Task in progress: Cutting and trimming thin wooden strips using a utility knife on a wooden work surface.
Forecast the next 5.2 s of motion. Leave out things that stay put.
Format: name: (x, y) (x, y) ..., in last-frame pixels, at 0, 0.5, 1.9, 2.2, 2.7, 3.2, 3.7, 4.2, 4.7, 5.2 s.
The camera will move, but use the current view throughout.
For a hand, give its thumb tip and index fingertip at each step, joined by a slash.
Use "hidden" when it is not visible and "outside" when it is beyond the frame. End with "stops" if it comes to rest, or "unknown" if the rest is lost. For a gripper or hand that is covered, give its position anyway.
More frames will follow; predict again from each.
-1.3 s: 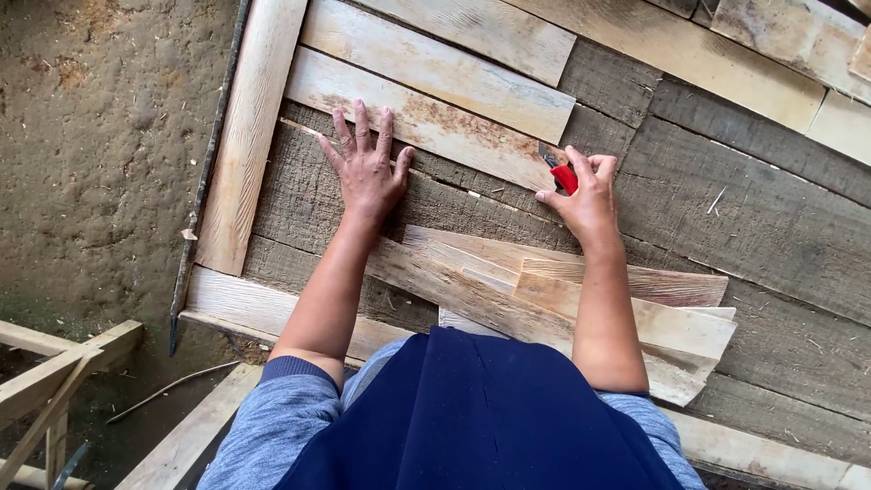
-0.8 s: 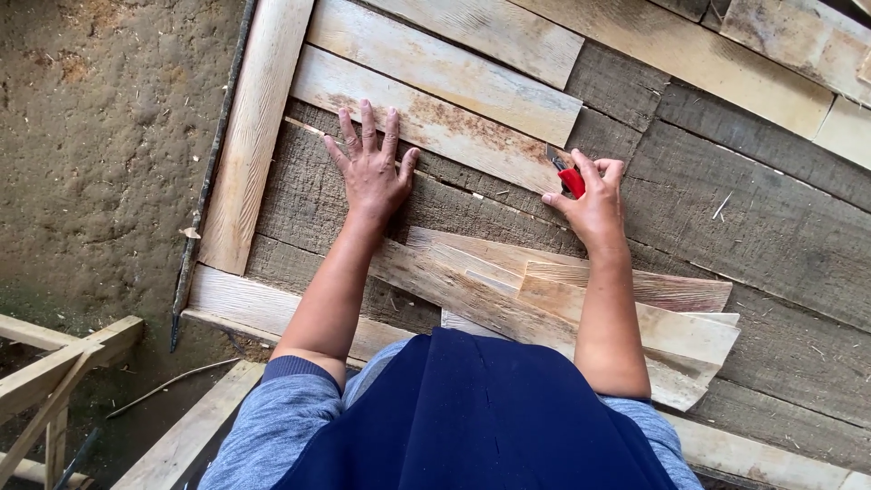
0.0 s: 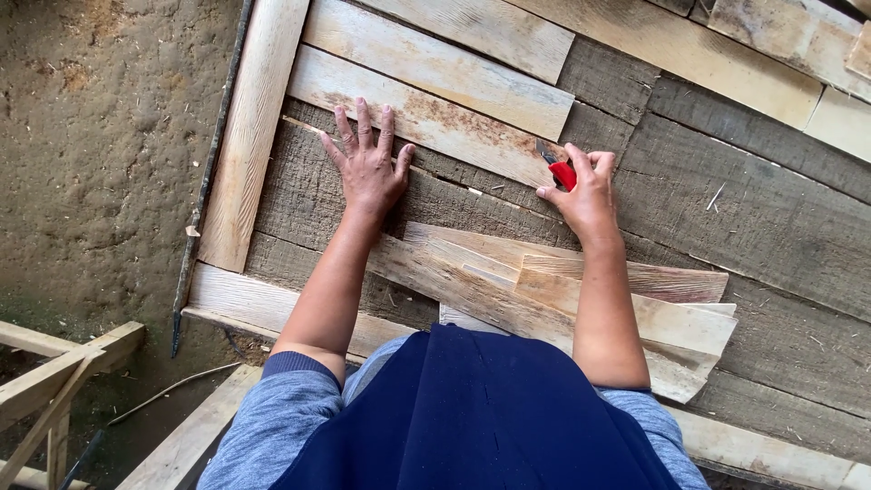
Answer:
red utility knife: (561, 171) (584, 161) (641, 213) (598, 203) (526, 152) (516, 146) (516, 152) (528, 151) (562, 166) (564, 167)
pale wooden strip with brown speckles: (422, 117) (435, 125) (466, 198) stops
tan wooden strip with orange grain: (627, 314) (627, 314) (594, 203) (533, 174) (461, 122) (450, 109) stops
left hand: (413, 148)/(389, 108) (408, 143)/(388, 106) (515, 136)/(519, 132) (417, 105)/(418, 92) (359, 100)/(335, 67) (372, 97)/(341, 65) (375, 101)/(339, 66) (372, 98)/(336, 63) (364, 101)/(328, 65) (362, 101)/(328, 64)
right hand: (540, 193)/(568, 146) (571, 174)/(573, 161) (614, 241)/(640, 185) (580, 229)/(607, 173) (513, 178)/(533, 126) (501, 165)/(524, 112) (498, 170)/(524, 115) (511, 169)/(536, 117) (537, 186)/(569, 137) (538, 186)/(570, 137)

